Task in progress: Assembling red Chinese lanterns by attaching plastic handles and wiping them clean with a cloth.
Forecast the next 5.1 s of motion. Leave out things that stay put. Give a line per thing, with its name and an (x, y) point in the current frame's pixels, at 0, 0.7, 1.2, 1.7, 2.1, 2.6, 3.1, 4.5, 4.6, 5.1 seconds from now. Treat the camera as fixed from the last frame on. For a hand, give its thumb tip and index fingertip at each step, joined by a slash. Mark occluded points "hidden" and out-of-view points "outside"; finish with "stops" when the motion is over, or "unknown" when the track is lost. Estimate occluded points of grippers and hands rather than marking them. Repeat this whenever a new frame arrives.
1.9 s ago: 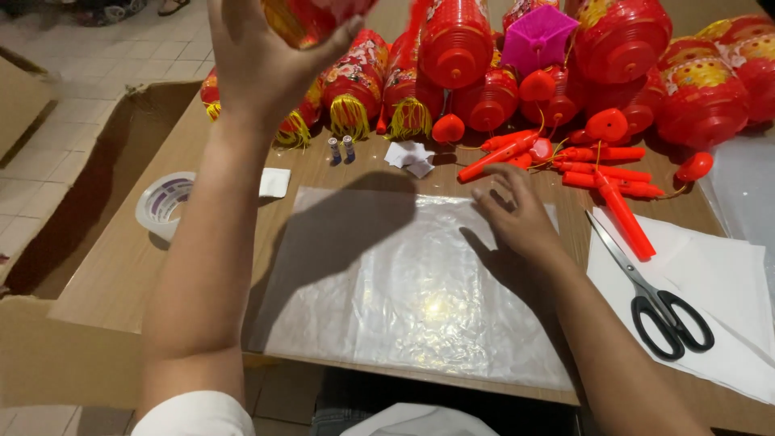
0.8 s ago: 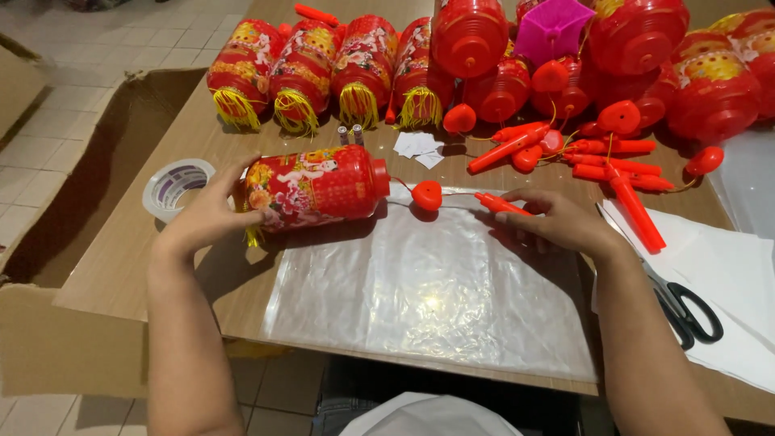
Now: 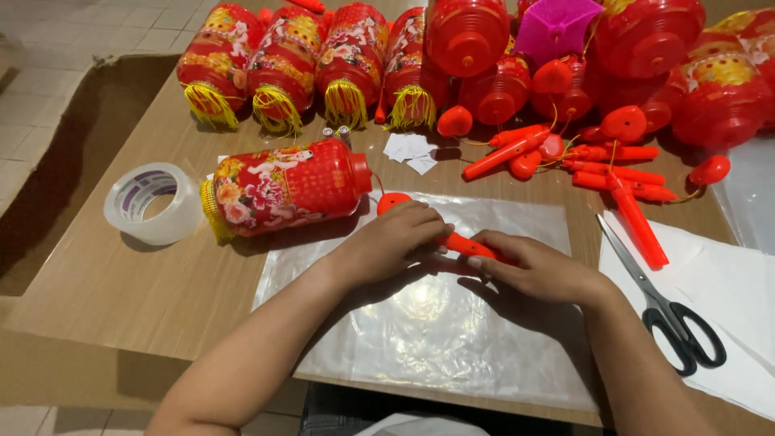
red plastic lantern handle: (470, 248) (468, 236) (467, 236) (471, 233) (474, 233) (469, 239) (471, 242) (487, 215) (489, 211) (486, 205)
left hand: (440, 255)/(445, 239) (441, 235)/(435, 228) (446, 244)/(441, 223) (447, 244)/(445, 217) (448, 247)/(450, 212) (447, 239)/(429, 228) (448, 244)/(432, 226) (437, 246)/(435, 227) (433, 242)/(435, 224) (387, 148)/(381, 135)
right hand: (473, 263)/(463, 257) (471, 253)/(462, 227) (475, 250)/(467, 223) (473, 251)/(468, 226) (478, 249)/(474, 225) (473, 254)/(466, 229) (474, 257)/(465, 230) (478, 235)/(484, 203) stops

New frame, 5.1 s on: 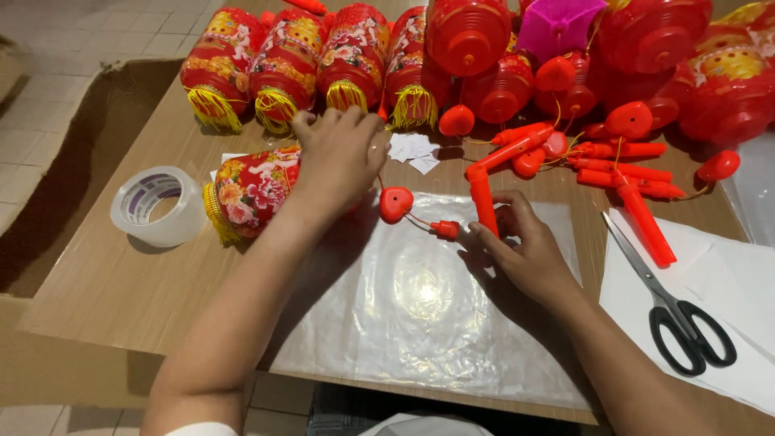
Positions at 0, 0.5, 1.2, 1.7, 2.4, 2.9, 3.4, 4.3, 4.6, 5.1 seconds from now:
red plastic lantern handle: (483, 202) (489, 201) (476, 211) (483, 205) (492, 198) (491, 202) (491, 202) (485, 212) (486, 208) (517, 193)
blue and white AA battery: hidden hidden hidden hidden hidden hidden (335, 120) (462, 183) hidden hidden
left hand: (383, 145)/(377, 132) (353, 131)/(345, 113) (440, 178)/(444, 155) (420, 145)/(424, 117) (336, 156)/(312, 150) (321, 152)/(313, 141) (326, 133)/(324, 128) (459, 196)/(466, 174) (483, 193)/(485, 159) (469, 240)/(471, 218)
right hand: (475, 226)/(486, 202) (478, 227)/(490, 202) (475, 232)/(477, 200) (479, 229)/(480, 196) (486, 222)/(492, 192) (485, 227)/(491, 196) (485, 226)/(490, 195) (482, 232)/(483, 201) (484, 230)/(486, 199) (511, 214)/(509, 193)

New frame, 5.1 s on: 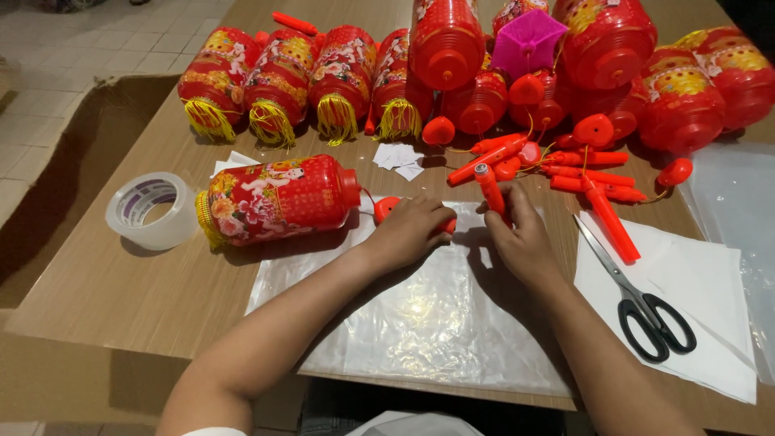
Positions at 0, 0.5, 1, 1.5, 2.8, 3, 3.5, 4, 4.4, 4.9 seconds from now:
red plastic lantern handle: (493, 194) (467, 213) (463, 217) (462, 218) stops
left hand: (451, 240)/(453, 220) (427, 214)/(429, 196) (426, 222)/(431, 203) (431, 224)/(435, 211) (430, 234)/(430, 218) (431, 234)/(431, 218) (430, 230)/(429, 214) (430, 232)/(428, 215) (429, 230)/(426, 213) (429, 226)/(428, 210)
right hand: (488, 214)/(486, 194) (462, 225)/(463, 204) (460, 233)/(461, 209) (461, 235)/(461, 212) (458, 246)/(459, 219) (472, 247)/(472, 225) (467, 235)/(462, 221) (474, 230)/(468, 219) (472, 242)/(475, 225) (471, 236)/(467, 226)

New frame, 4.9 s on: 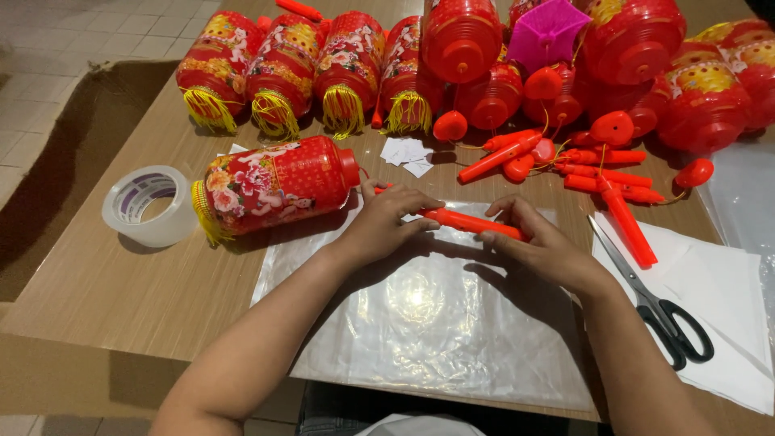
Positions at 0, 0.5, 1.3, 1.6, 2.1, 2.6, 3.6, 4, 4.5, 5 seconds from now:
red plastic lantern handle: (472, 224) (474, 223) (466, 225) (469, 219) (471, 229) (468, 233) (473, 236) (470, 239) (491, 249) (484, 242)
left hand: (441, 226)/(440, 210) (443, 224)/(444, 205) (439, 217)/(440, 200) (442, 216)/(444, 200) (451, 233)/(452, 217) (454, 238)/(454, 221) (455, 243)/(457, 221) (456, 246)/(457, 227) (456, 239)/(460, 223) (449, 247)/(461, 220)
right hand: (485, 238)/(481, 227) (493, 212)/(486, 241) (481, 218)/(473, 238) (471, 228)/(476, 217) (482, 227)/(474, 242) (472, 237)/(458, 237) (468, 239)/(464, 252) (475, 236)/(466, 258) (488, 236)/(461, 240) (482, 236)/(465, 238)

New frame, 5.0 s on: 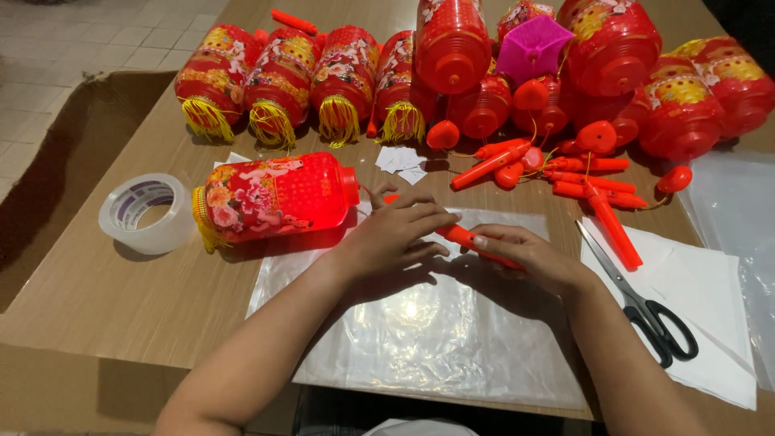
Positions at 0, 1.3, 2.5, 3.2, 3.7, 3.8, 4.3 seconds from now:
red floral lantern with yellow tassel: (276, 197) (401, 172) (430, 192) (427, 174) (447, 198) (449, 201) (452, 221)
red plastic lantern handle: (478, 245) (591, 174) (523, 215) (509, 211) (499, 201) (496, 197) (477, 178)
left hand: (445, 249)/(456, 224) (385, 231)/(364, 141) (409, 216)/(376, 160) (389, 181)/(419, 198) (410, 208)/(388, 160) (405, 223)/(395, 155) (434, 276)/(414, 184)
right hand: (477, 239)/(460, 242) (606, 157)/(572, 171) (540, 191)/(509, 200) (512, 204)/(487, 196) (501, 203)/(482, 186) (502, 206)/(474, 193) (502, 193)/(443, 221)

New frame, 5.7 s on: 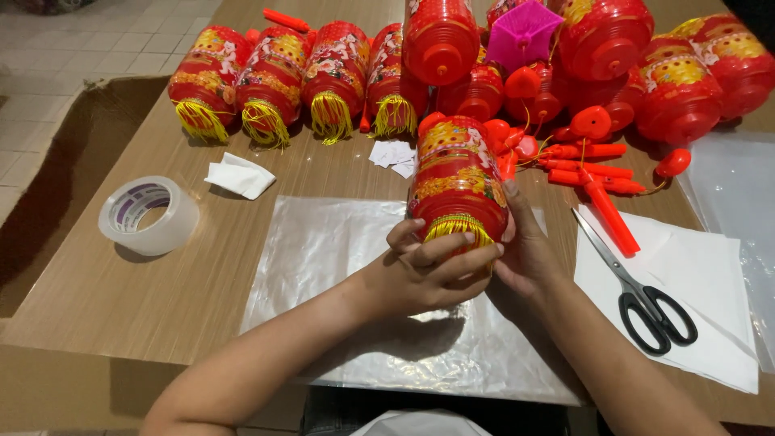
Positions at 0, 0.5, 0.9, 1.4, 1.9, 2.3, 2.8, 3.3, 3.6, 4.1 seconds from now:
red floral lantern with yellow tassel: (458, 184) (456, 191) (470, 179) (436, 192) (432, 188) (417, 200) (404, 186) (401, 193) (380, 185) (366, 174)
red plastic lantern handle: (509, 167) (507, 167) (518, 158) (491, 203) (492, 204) (486, 192) (554, 209) (497, 217) (497, 209) (500, 203)
left hand: (483, 264)/(488, 273) (349, 180)/(352, 179) (324, 139)/(320, 136) (382, 156)/(389, 160) (425, 253)/(393, 156) (411, 222)/(373, 184) (404, 214)/(360, 179) (392, 229)/(381, 152) (337, 176)/(387, 159) (323, 161)/(384, 157)
right hand: (506, 180)/(465, 181) (503, 175)/(470, 178) (534, 159)/(494, 163) (463, 230)/(483, 182) (465, 218)/(483, 178) (466, 209)/(475, 184) (512, 204)/(501, 197) (472, 217)/(474, 200) (494, 202)/(485, 192) (512, 184)/(472, 192)

